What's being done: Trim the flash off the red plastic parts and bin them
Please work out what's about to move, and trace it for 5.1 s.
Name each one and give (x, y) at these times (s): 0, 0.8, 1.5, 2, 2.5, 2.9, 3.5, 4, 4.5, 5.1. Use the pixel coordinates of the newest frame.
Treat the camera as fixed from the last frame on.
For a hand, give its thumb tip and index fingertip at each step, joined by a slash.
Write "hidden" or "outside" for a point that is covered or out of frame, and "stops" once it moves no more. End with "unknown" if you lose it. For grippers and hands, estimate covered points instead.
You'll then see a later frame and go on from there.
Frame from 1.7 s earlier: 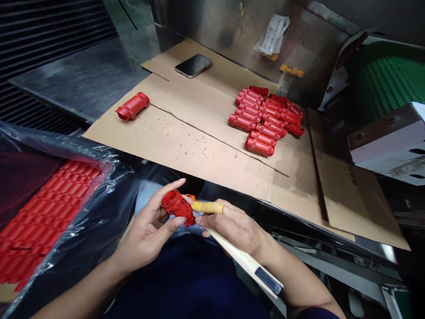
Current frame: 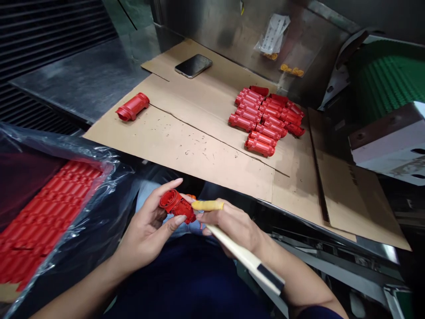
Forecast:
red plastic tube part: (178, 206) (179, 206) (180, 204) (184, 194) (186, 200) (184, 204) (184, 206) (187, 204) (192, 193) (146, 109)
trimming knife with long cream handle: (242, 254) (246, 214) (257, 229) (258, 221) (221, 238) (220, 243) (223, 249) (223, 277) (295, 234) (319, 199)
left hand: (183, 214)/(179, 180) (181, 212)/(179, 179) (181, 203)/(181, 177) (183, 190)/(185, 171) (188, 185)/(200, 182) (188, 188)/(201, 185) (188, 190)/(200, 188) (190, 189)/(197, 184) (194, 176)/(198, 163) (154, 110)/(139, 106)
right hand: (204, 229)/(199, 222) (216, 214)/(213, 206) (225, 207)/(220, 201) (223, 209)/(218, 202) (185, 225)/(172, 212) (184, 235)/(172, 219) (188, 232)/(175, 227) (184, 233)/(173, 220) (256, 220)/(254, 209) (294, 179)/(292, 175)

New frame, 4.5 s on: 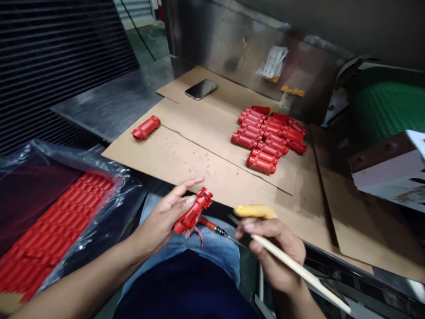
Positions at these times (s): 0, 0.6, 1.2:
red plastic tube part: (193, 211) (158, 130) hidden
trimming knife with long cream handle: (291, 263) (322, 223) (324, 230)
left hand: (196, 195)/(201, 180) (164, 131)/(151, 127) (283, 100)/(278, 97)
right hand: (252, 244)/(251, 233) (296, 200)/(294, 195) (297, 201)/(292, 198)

